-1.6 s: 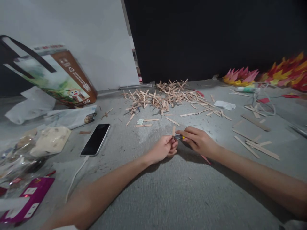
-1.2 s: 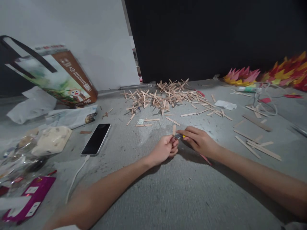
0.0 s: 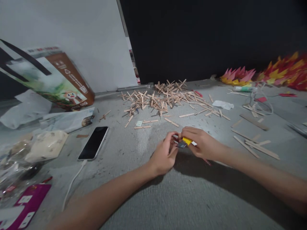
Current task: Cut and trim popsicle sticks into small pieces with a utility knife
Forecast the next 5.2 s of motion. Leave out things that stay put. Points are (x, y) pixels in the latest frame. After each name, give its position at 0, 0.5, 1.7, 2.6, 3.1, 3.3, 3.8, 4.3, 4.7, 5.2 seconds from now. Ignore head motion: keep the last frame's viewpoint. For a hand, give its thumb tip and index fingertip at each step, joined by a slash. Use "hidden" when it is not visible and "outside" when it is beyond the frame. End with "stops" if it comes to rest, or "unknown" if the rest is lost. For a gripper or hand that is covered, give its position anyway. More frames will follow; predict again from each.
yellow and black utility knife: (188, 142) (185, 140) hidden (180, 142) (180, 141) (180, 141) (184, 139) (185, 141) (199, 137) (201, 133)
wooden popsicle stick: (177, 137) (172, 138) (173, 134) (174, 134) (175, 133) (175, 134) (174, 135) (172, 126) (181, 130) (183, 140)
left hand: (179, 144)/(180, 136) (174, 140)/(173, 143) (171, 140)/(168, 143) (172, 140)/(169, 144) (172, 140)/(170, 144) (172, 140)/(170, 144) (173, 139)/(170, 143) (171, 132)/(173, 136) (175, 137)/(178, 138) (182, 141)/(183, 146)
right hand: (189, 142)/(184, 145) (187, 141)/(180, 139) unknown

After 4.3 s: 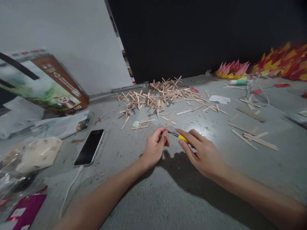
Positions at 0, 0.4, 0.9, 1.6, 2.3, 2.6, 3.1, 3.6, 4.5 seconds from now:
yellow and black utility knife: (183, 139) (196, 133) (199, 129) (184, 135) (184, 136) (184, 136) (183, 138) stops
wooden popsicle stick: (168, 125) (178, 128) (180, 137) (171, 128) (175, 130) (175, 131) (174, 134) stops
left hand: (168, 131)/(170, 135) (172, 135)/(176, 136) (179, 139)/(181, 144) (173, 134)/(172, 141) (175, 137)/(173, 144) (175, 138)/(174, 145) (178, 141)/(174, 151) (177, 145)/(175, 154) (177, 145)/(171, 154)
right hand: (182, 142)/(176, 132) (184, 134)/(182, 132) (187, 129)/(186, 132) (186, 134)/(178, 132) (186, 135)/(177, 133) (186, 135)/(177, 134) (185, 136)/(177, 136) stops

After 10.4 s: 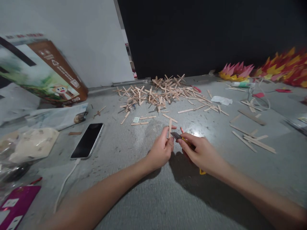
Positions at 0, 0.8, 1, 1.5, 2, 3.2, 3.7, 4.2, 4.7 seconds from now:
yellow and black utility knife: (185, 141) (191, 159) (192, 158) (193, 157) (191, 143) (184, 146) (184, 146) (186, 146) (188, 144)
wooden popsicle stick: (170, 128) (170, 128) (169, 128) (169, 128) (174, 130) hidden (179, 136) (178, 134) (177, 132)
left hand: (176, 137)/(176, 131) (175, 136)/(176, 131) (175, 136)/(175, 131) (174, 136)/(175, 130) (177, 141)/(179, 137) unknown
right hand: (178, 142)/(182, 149) (178, 138)/(178, 148) (178, 138)/(178, 146) (179, 137)/(178, 145) (179, 139)/(178, 135) (181, 144)/(179, 141) (183, 144)/(179, 144) (181, 144)/(178, 140) (184, 142)/(177, 136)

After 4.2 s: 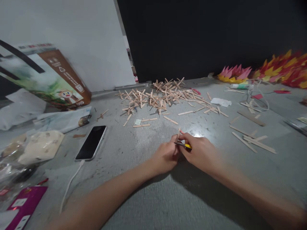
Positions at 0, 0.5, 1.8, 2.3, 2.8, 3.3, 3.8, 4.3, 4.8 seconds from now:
yellow and black utility knife: (187, 146) (188, 145) (190, 140) (190, 139) (195, 138) (194, 133) (186, 136) (181, 138) (184, 134)
wooden popsicle stick: (178, 135) (178, 134) (180, 140) (180, 139) (172, 131) (170, 126) stops
left hand: (180, 153)/(184, 142) (180, 146)/(183, 138) (175, 155)/(183, 144) (179, 148)/(185, 142) (177, 137)/(178, 134) (175, 133)/(172, 136) (175, 134)/(174, 127) (177, 136)/(176, 127) (174, 132)/(173, 137)
right hand: (182, 144)/(179, 141) (185, 143)/(178, 137) (185, 144)/(184, 146) (182, 140)/(182, 143) (181, 140)/(184, 144) (184, 133)/(189, 134) (182, 138)/(179, 137) (181, 141)/(176, 139) (184, 134)/(176, 130)

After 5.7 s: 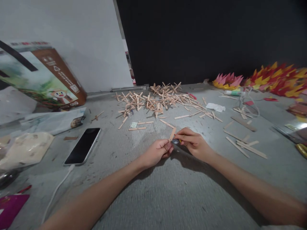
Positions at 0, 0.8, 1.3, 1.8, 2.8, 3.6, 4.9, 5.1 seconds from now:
left hand: (176, 143)/(169, 153) (176, 144)/(170, 154) (172, 147)/(169, 155) (172, 149)/(174, 157) (172, 150)/(167, 156) (171, 153)/(168, 156) (176, 150)/(169, 158) (176, 148)/(168, 157)

